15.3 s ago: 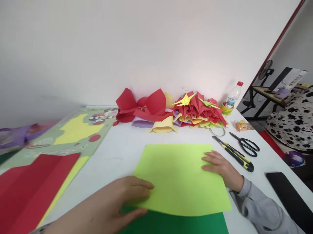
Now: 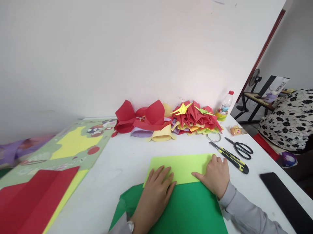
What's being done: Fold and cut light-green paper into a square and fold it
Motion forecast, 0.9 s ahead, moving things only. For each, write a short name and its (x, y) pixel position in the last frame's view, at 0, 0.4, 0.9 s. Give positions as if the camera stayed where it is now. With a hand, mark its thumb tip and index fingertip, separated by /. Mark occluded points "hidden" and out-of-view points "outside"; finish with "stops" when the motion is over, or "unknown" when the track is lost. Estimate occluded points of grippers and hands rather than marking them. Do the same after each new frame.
left hand: (173, 182)/(174, 176) (172, 181)/(176, 171) (172, 182)/(177, 167)

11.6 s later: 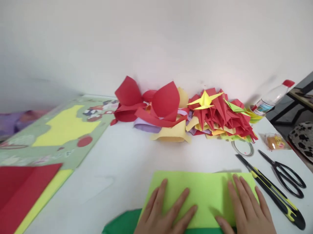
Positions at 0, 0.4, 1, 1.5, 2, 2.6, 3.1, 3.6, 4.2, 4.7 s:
light-green paper sheet: (203, 199) (202, 200) (207, 211) outside outside outside outside outside stops
right hand: (217, 214)/(225, 182) (190, 177)/(198, 167) (189, 191)/(193, 180) (182, 223)/(191, 214) (175, 223)/(179, 215) outside (173, 233)/outside (176, 227)/(180, 230) (176, 226)/(179, 229) (175, 228)/(180, 227)

